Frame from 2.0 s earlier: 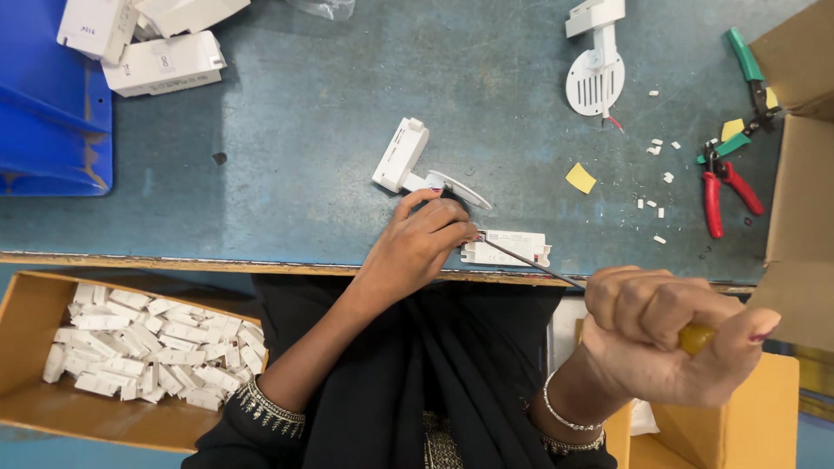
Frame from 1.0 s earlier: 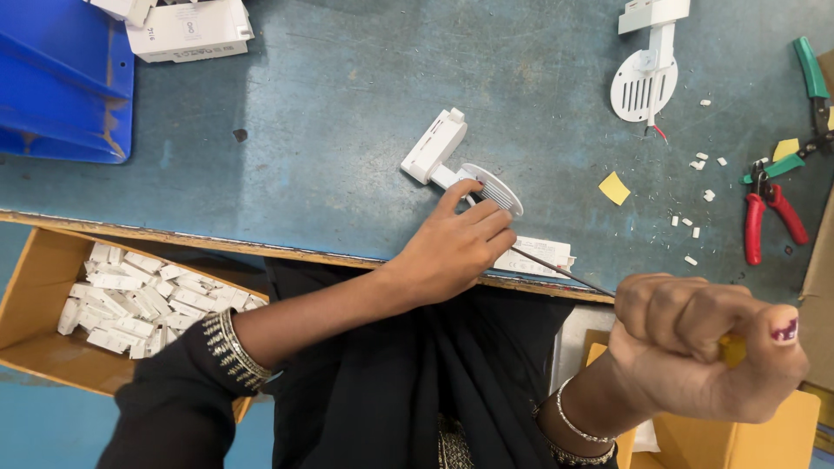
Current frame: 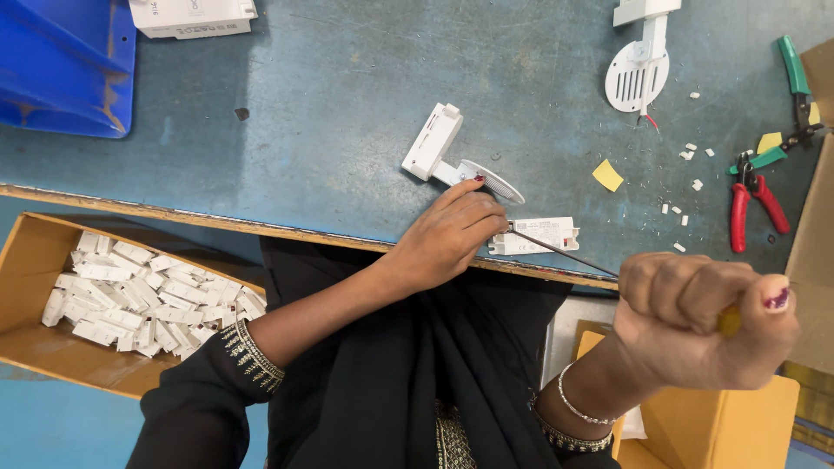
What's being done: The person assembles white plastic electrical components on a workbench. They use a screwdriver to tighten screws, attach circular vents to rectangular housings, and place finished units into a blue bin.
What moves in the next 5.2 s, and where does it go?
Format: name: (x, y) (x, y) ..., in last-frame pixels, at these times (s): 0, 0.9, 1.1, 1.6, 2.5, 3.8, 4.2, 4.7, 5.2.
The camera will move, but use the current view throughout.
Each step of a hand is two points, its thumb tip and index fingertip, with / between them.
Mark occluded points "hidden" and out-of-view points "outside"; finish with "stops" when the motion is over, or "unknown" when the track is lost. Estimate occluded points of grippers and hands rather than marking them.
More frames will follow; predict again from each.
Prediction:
yellow-handled screwdriver: (616, 276) (611, 265) (612, 264) (727, 228) (616, 183) stops
white housing with round vent: (451, 167) (441, 171) (444, 169) (465, 165) (455, 178) (458, 155) (455, 147) stops
white rectangular driver box: (534, 236) (534, 236) (534, 236) (555, 235) (543, 242) (530, 227) stops
left hand: (485, 232)/(503, 224) (494, 232)/(496, 230) (492, 231)/(495, 231) (509, 235)/(512, 225) (510, 241)/(513, 230) (485, 210)/(500, 200) (482, 206)/(497, 196) stops
right hand: (780, 293)/(720, 328) (754, 269)/(728, 302) (753, 266)/(724, 303) outside/(816, 270) (536, 256)/(541, 213) outside outside (535, 149)/(540, 150) (562, 136)/(555, 143)

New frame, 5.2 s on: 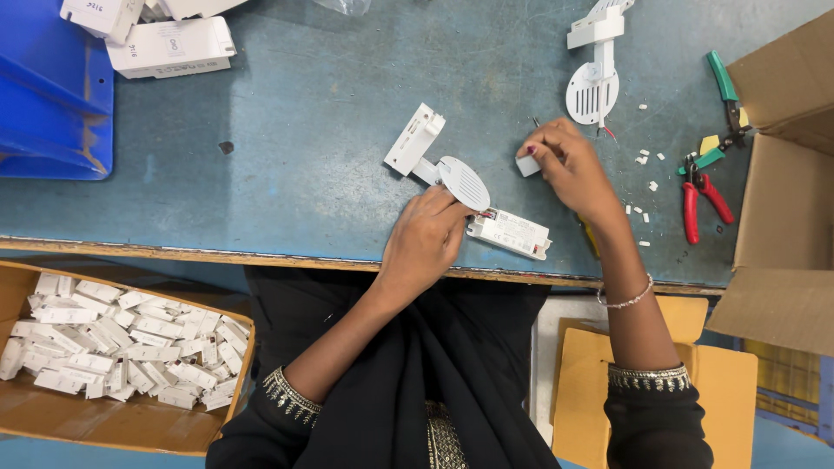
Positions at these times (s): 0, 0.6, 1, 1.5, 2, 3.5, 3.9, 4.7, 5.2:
white housing with round vent: (431, 165) (431, 165) (433, 166) (431, 167) (432, 167) (450, 172) (457, 174) stops
white rectangular driver box: (508, 233) (508, 233) (508, 233) (508, 233) (496, 230) (509, 235) (519, 221) (524, 211) (524, 208)
small grey terminal cap: (528, 164) (533, 168) (536, 216) (524, 224) (491, 217) hidden hidden hidden hidden
left hand: (461, 218)/(473, 208) (460, 218)/(473, 206) (463, 216)/(472, 200) (463, 216)/(475, 191) (462, 214)/(476, 186) (496, 238)/(498, 210) (500, 244)/(502, 222) (497, 241)/(509, 218) (500, 240)/(512, 215)
right hand: (530, 149)/(524, 156) (530, 180)/(530, 156) (539, 233)/(542, 200) (518, 238)/(529, 210) (488, 230)/(493, 204) (506, 238)/(507, 223) (514, 217)/(524, 196) (517, 188)/(530, 167) (520, 176)/(533, 154)

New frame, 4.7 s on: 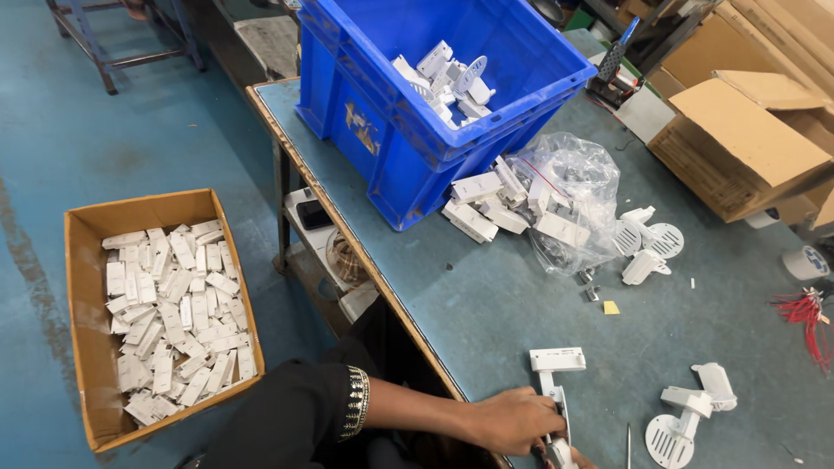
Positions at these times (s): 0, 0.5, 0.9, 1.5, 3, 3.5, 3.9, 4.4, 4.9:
white housing with round vent: (553, 379) (552, 376) (564, 379) (553, 362) hidden hidden hidden hidden hidden
white housing with round vent: (655, 234) (655, 234) (655, 234) (655, 234) (655, 234) (655, 234) (655, 234) (676, 222) (693, 271)
left hand: (536, 447)/(557, 438) (542, 446)/(563, 436) (556, 450)/(575, 439) (546, 447)/(565, 425) (561, 217)/(593, 143) (551, 388)/(598, 335) (652, 284)/(657, 241) (669, 269)/(688, 233) (638, 299)/(666, 301)
right hand: (561, 437)/(580, 432) (570, 431)/(588, 425) (582, 428)/(601, 422) outside/(601, 465) outside outside (584, 456)/(567, 468) (579, 462)/outside (587, 458)/outside

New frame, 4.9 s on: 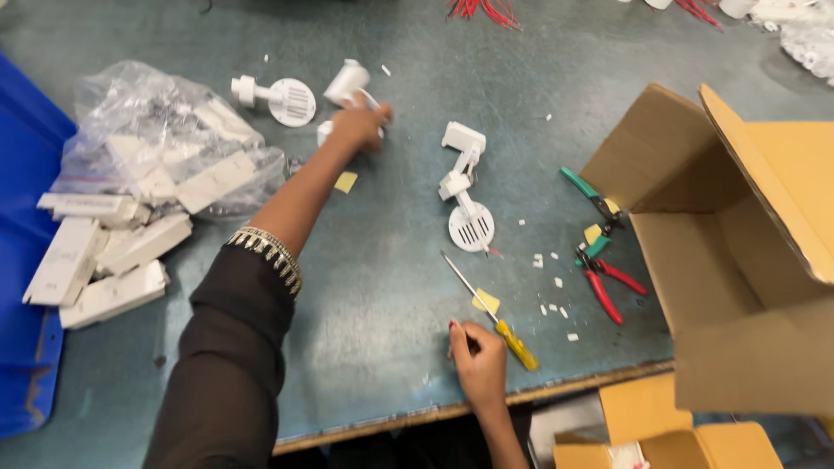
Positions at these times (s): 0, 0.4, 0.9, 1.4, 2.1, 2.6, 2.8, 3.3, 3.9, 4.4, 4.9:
white housing with round vent: (331, 133) (359, 185) (269, 305) (262, 311) (262, 311) (264, 314) (291, 316) (332, 331) (348, 330) (346, 338) (348, 337)
white housing with round vent: (354, 89) (417, 177) stops
white rectangular driver box: (115, 294) (115, 294) (115, 294) (147, 294) (417, 376) (443, 352) (452, 350) stops
left hand: (374, 145)/(389, 119) (379, 171)/(393, 140) (307, 314)/(323, 297) (171, 309)/(139, 270) (370, 389)/(365, 346) (305, 342)/(305, 328) (327, 346)/(329, 332) (369, 368)/(367, 334) (388, 364)/(398, 349) (399, 359)/(403, 344) (401, 354)/(405, 343)
right hand: (454, 326)/(455, 350) (462, 331)/(462, 356) (462, 320)/(463, 337) (460, 314)/(459, 336) (422, 407)/(427, 361) (394, 363)/(388, 340) (363, 351)/(363, 334) (390, 382)/(398, 384) (407, 366)/(409, 360) (414, 358)/(414, 354) (411, 360)/(414, 349)

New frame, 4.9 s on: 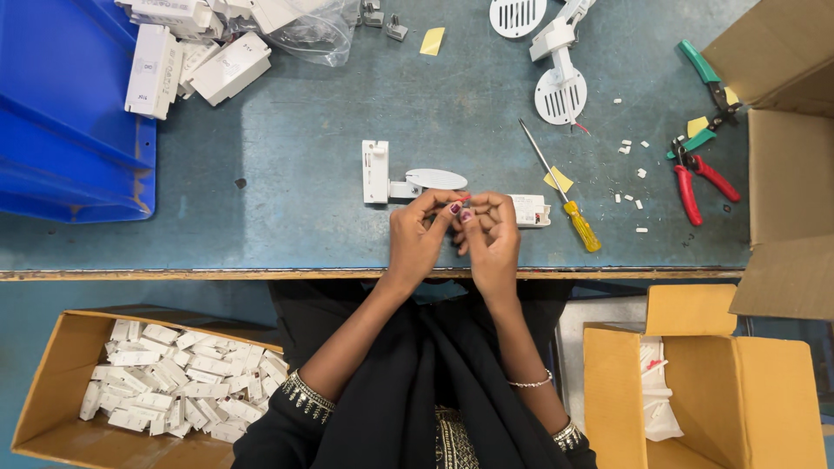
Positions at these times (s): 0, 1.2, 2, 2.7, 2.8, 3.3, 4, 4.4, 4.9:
yellow-handled screwdriver: (560, 189) (560, 189) (560, 189) (648, 199) (736, 209) (618, 243) (536, 231) (518, 222) (513, 223)
white rectangular driver box: (519, 211) (519, 211) (507, 214) (490, 238) stops
left hand: (456, 205)/(461, 196) (465, 216)/(459, 202) (462, 216)/(461, 211) (447, 225)/(449, 216) (449, 226)/(449, 218) (451, 229)/(451, 221) stops
right hand: (466, 211)/(470, 202) (484, 218)/(484, 218) (523, 218)/(527, 201) (668, 212)/(683, 204) (770, 214)/(778, 211) (814, 255)/(704, 282) (655, 209)/(614, 255) (618, 196)/(592, 247) (604, 195)/(581, 242)

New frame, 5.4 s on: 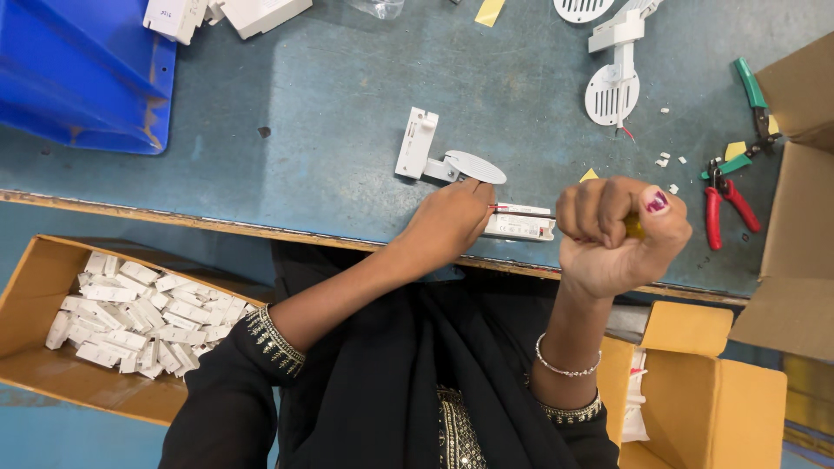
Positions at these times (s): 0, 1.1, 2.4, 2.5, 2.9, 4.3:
yellow-handled screwdriver: (556, 216) (565, 227) (576, 241) (569, 237) (554, 227) (551, 229)
right hand: (662, 200)/(621, 245) (669, 211)/(629, 248) (688, 245)/(647, 275) (679, 240)/(642, 270) (654, 221)/(629, 258) (641, 209)/(617, 250)

